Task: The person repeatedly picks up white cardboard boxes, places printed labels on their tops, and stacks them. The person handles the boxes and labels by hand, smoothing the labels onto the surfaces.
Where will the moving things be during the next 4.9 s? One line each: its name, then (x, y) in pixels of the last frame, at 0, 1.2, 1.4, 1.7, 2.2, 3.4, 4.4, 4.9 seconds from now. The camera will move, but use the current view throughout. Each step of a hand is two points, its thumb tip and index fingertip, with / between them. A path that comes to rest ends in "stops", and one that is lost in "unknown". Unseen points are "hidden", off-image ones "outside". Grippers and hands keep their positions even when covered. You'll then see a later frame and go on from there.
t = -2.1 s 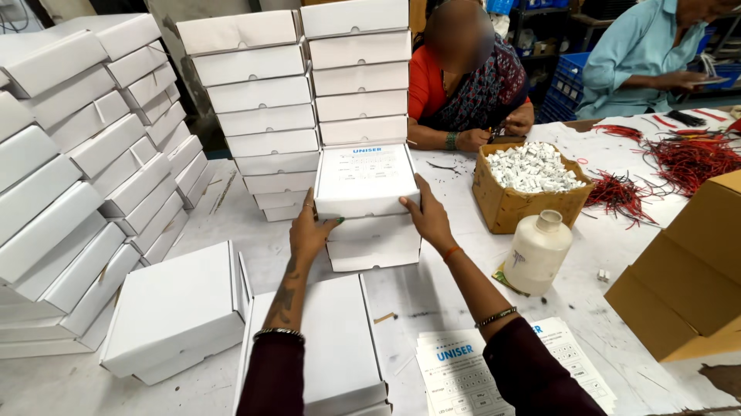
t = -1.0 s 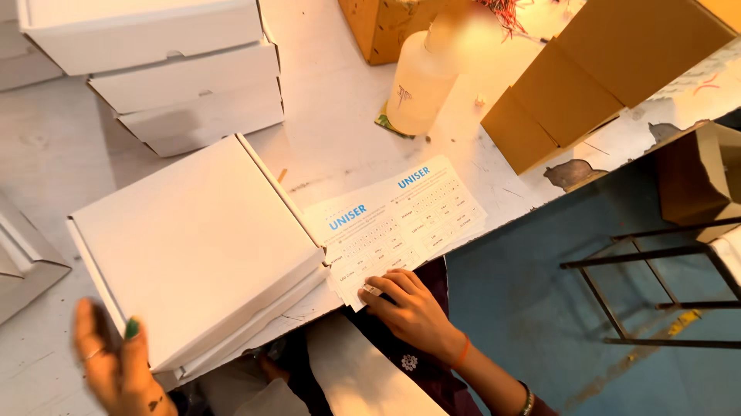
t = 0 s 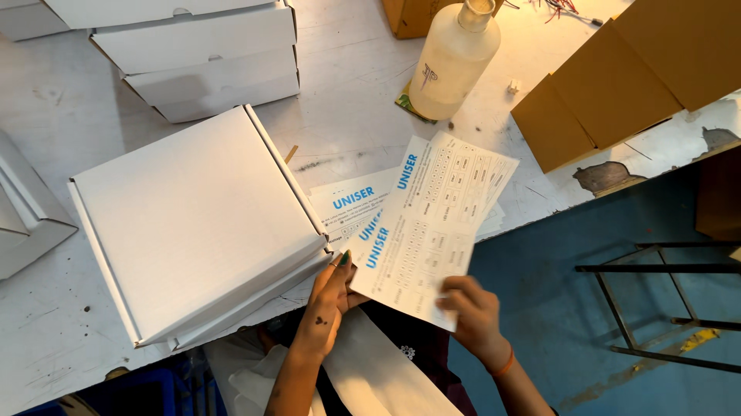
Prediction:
label backing sheet: (433, 229) (400, 254) (380, 268) (378, 251) (390, 305) (309, 315) outside (240, 385)
left hand: (344, 258)/(368, 249) (366, 290)/(371, 276) (348, 299)/(298, 243) (354, 310)/(352, 276) (383, 317)/(388, 305) (299, 321)/(250, 311) (274, 381)/(263, 370) (277, 365)/(269, 353)
right hand: (433, 301)/(445, 304) (437, 268)/(464, 216) (422, 280)/(438, 234) (421, 298)/(432, 242) (427, 321)/(431, 299) (417, 309)/(423, 297) (269, 371)/(262, 361) (336, 273)/(330, 288)

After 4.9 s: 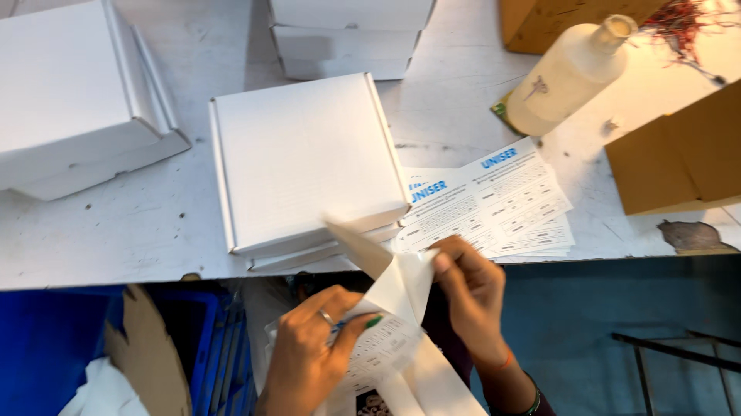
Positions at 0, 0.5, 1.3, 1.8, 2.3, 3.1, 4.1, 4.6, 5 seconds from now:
label backing sheet: (388, 312) (438, 279) (501, 201) (510, 222) stops
printed UNISER label: hidden (675, 273) outside (662, 265) (594, 197) (414, 233) (325, 181) (312, 142) (311, 143)
left hand: (374, 315)/(368, 304) (395, 277)/(396, 254) (479, 180)/(472, 142) (659, 347)/(688, 328) (647, 334)/(650, 284) (354, 263)/(352, 257) (246, 136)/(236, 128) (241, 98)/(236, 94) (244, 99)/(238, 93)
right hand: (438, 255)/(427, 267) outside outside outside/(722, 318) (628, 296)/(631, 283) (457, 229)/(462, 213) (392, 215)/(432, 144) (362, 167)/(401, 96) (361, 167)/(400, 94)

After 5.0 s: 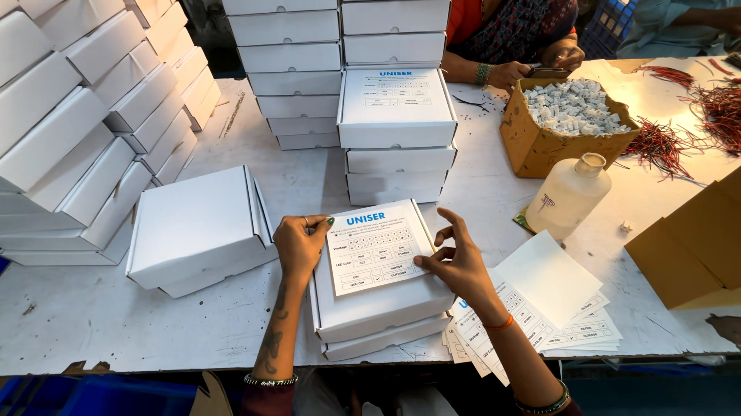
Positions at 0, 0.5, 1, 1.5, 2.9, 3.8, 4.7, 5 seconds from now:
left hand: (329, 220)/(325, 217) (327, 223)/(324, 220) (328, 221)/(325, 220) (327, 222)/(326, 220) (361, 247)/(348, 216) (414, 247)/(408, 215) (424, 295)/(417, 251) (417, 266)/(402, 227)
right hand: (415, 262)/(439, 211) (411, 260)/(436, 208) (412, 261)/(434, 209) (411, 258)/(435, 209) (423, 248)/(433, 215) (454, 271)/(453, 239) (475, 270)/(476, 240) (472, 277)/(474, 246)

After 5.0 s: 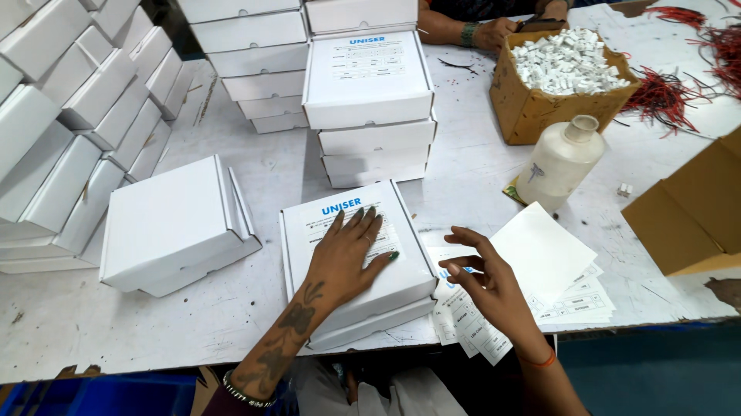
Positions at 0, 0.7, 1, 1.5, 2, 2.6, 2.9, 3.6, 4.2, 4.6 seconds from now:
white cardboard box: (357, 254) (357, 254) (357, 254) (357, 254) (355, 253) (364, 61) (362, 48) (359, 89) stops
label backing sheet: (529, 272) (529, 272) (529, 272) (529, 272) (529, 272) (529, 272) (529, 272) (529, 272) (522, 265) (514, 321)
printed UNISER label: (350, 237) (350, 237) (350, 237) (350, 237) (348, 236) (365, 30) (361, 23) (367, 25) hidden hidden
left hand: (394, 256)/(377, 215) (416, 307)/(407, 247) (342, 222)/(319, 190) (366, 261)/(343, 217) (278, 306)/(277, 283) (314, 171)/(231, 104) (326, 80)/(308, 49) (278, 245)/(268, 221) (423, 401)/(432, 386) (451, 330)/(477, 346)
right hand: (450, 266)/(453, 231) (453, 270)/(455, 235) (460, 276)/(464, 240) (446, 273)/(447, 240) (417, 284)/(426, 239) (440, 145)/(478, 75) (404, 78)/(421, 34) (488, 238)/(495, 200) (514, 361)/(504, 337) outside/(542, 410)

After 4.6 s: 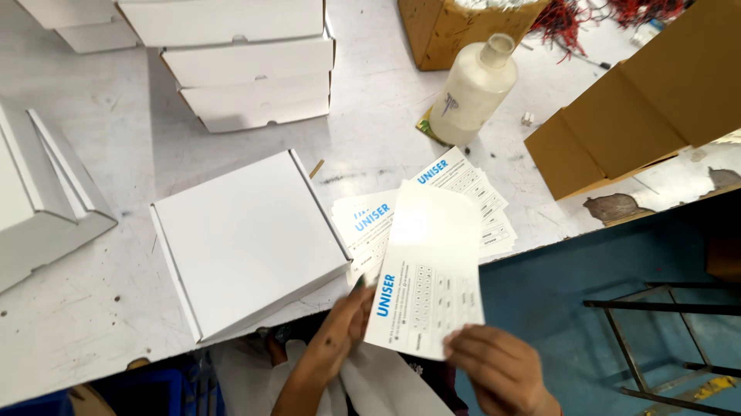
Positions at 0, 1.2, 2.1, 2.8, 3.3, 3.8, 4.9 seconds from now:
label backing sheet: (426, 270) (398, 301) (413, 299) (174, 303) outside outside hidden
printed UNISER label: hidden hidden hidden (390, 315) hidden hidden (269, 254)
left hand: (364, 283)/(392, 290) (398, 320)/(400, 339) (397, 310)/(401, 325) (41, 304)/(67, 304) outside outside (122, 261)/(148, 243)
right hand: (465, 360)/(453, 348) (408, 340)/(417, 333) (422, 337)/(423, 341) (498, 272)/(504, 279) unknown

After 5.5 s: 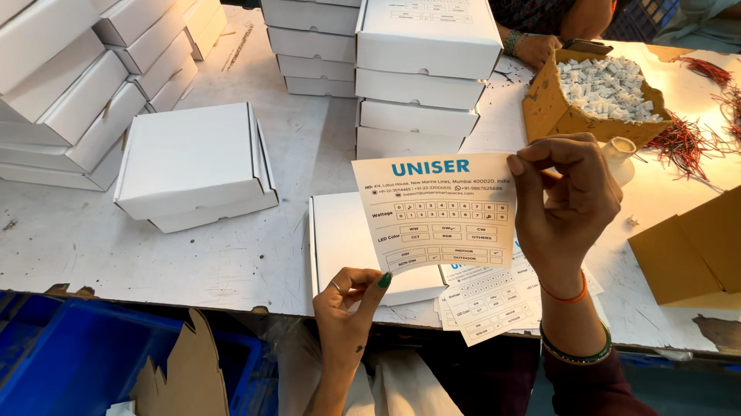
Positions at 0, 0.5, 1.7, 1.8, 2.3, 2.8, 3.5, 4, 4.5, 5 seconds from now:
printed UNISER label: (440, 213) (405, 223) (370, 231) (371, 230) (369, 229) (368, 230) (367, 234) (364, 234) (364, 234) (365, 245)
left hand: (383, 277)/(382, 280) (369, 283)/(370, 285) (330, 270)/(332, 273) (331, 271)/(332, 273) (330, 268)/(330, 273) (329, 271)/(329, 278) (330, 275)/(328, 283) (330, 276)/(327, 284) (331, 275)/(326, 282) (290, 278)/(289, 280)
right hand: (515, 154)/(530, 161) (439, 166)/(442, 164) (400, 193)/(404, 193) (400, 194)/(404, 194) (398, 191)/(402, 192) (396, 192)/(400, 192) (397, 193)/(410, 180) (341, 221)/(349, 186) (362, 230)/(371, 195) (339, 310)/(328, 269)

